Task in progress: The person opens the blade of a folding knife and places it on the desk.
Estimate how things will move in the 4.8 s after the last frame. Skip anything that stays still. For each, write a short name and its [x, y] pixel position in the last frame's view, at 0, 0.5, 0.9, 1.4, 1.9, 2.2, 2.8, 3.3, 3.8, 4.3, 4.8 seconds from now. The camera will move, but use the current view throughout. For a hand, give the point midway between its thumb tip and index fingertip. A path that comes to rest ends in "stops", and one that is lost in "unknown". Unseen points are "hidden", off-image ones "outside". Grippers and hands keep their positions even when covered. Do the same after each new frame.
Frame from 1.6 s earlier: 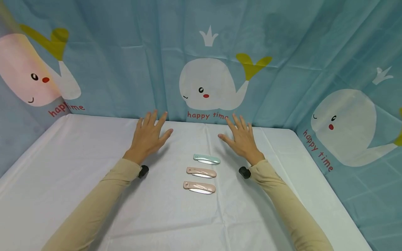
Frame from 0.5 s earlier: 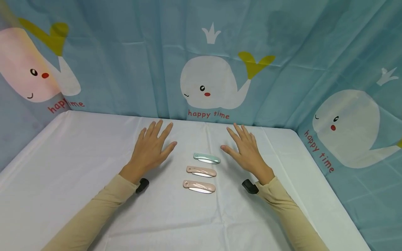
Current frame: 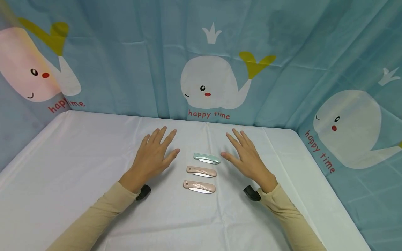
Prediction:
pink folding knife: [200, 186] [200, 186] [200, 186] [200, 186] [200, 186] [200, 186] [198, 186] [199, 185] [200, 177] [202, 170] [201, 165]
left hand: [171, 141] [175, 148] [178, 152] [182, 161] [183, 169] [182, 176] [181, 187] [182, 184] [186, 171] [188, 169] [191, 177]

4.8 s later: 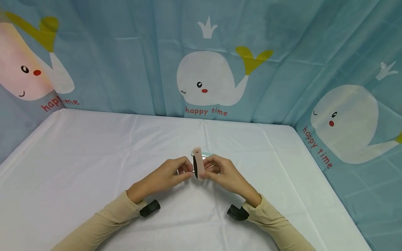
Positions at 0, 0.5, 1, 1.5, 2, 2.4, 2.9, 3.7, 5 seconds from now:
pink folding knife: [199, 163] [197, 165] [197, 166] [197, 164] [198, 162] [198, 162] [198, 160] [199, 155] [200, 156]
left hand: [188, 175] [188, 178] [186, 178] [187, 176] [188, 172] [190, 172] [187, 172] [182, 167] [174, 165]
right hand: [196, 172] [194, 174] [195, 174] [196, 172] [196, 170] [195, 168] [197, 168] [201, 163] [204, 165]

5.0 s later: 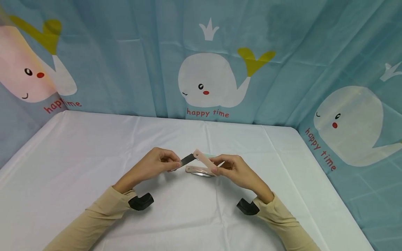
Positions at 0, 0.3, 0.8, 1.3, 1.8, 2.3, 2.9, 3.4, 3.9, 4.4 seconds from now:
pink folding knife: [201, 158] [201, 160] [201, 165] [201, 171] [198, 172] [199, 172] [208, 161] [218, 154] [226, 150] [233, 148]
left hand: [176, 167] [174, 165] [174, 166] [174, 168] [173, 166] [175, 164] [176, 159] [180, 163] [183, 166] [184, 171]
right hand: [206, 167] [207, 170] [210, 173] [210, 173] [205, 177] [204, 177] [213, 169] [222, 161] [228, 157] [234, 154]

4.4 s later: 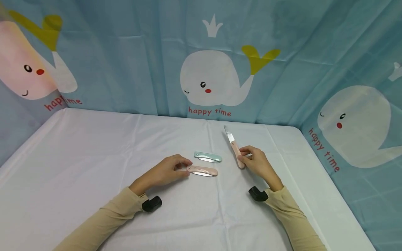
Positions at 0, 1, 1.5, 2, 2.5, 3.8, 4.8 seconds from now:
pink folding knife: [203, 171] [203, 174] [202, 174] [202, 174] [202, 175] [201, 170] [202, 162]
left hand: [185, 171] [186, 176] [187, 176] [187, 177] [187, 177] [188, 164] [195, 175]
right hand: [236, 154] [238, 156] [238, 155] [224, 160] [208, 174] [203, 177] [201, 173]

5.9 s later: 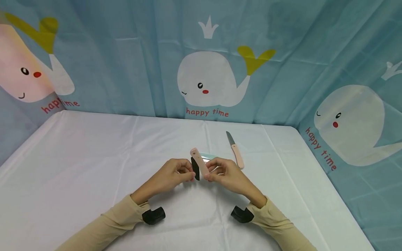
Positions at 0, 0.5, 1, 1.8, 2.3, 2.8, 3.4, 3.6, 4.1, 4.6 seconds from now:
pink folding knife: [199, 163] [200, 161] [201, 160] [202, 156] [203, 152] [203, 151] [202, 151] [202, 150] [204, 152] [204, 153]
left hand: [190, 177] [191, 175] [193, 175] [190, 172] [184, 168] [178, 165] [174, 158] [174, 159] [176, 158] [175, 153]
right hand: [200, 175] [200, 173] [200, 172] [204, 170] [206, 168] stops

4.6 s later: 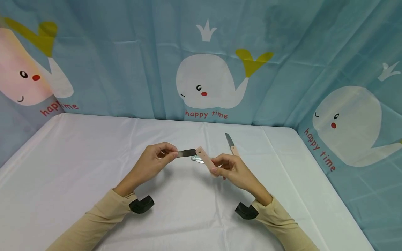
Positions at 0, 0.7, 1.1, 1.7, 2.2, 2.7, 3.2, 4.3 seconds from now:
pink folding knife: [203, 155] [198, 168] [197, 171] [194, 170] [201, 163] [209, 155] [218, 151] [220, 153]
left hand: [174, 155] [171, 159] [171, 161] [172, 153] [174, 153] [179, 160] [183, 156] [189, 162]
right hand: [206, 168] [205, 177] [205, 179] [201, 180] [205, 174] [213, 166] [220, 161] [221, 160]

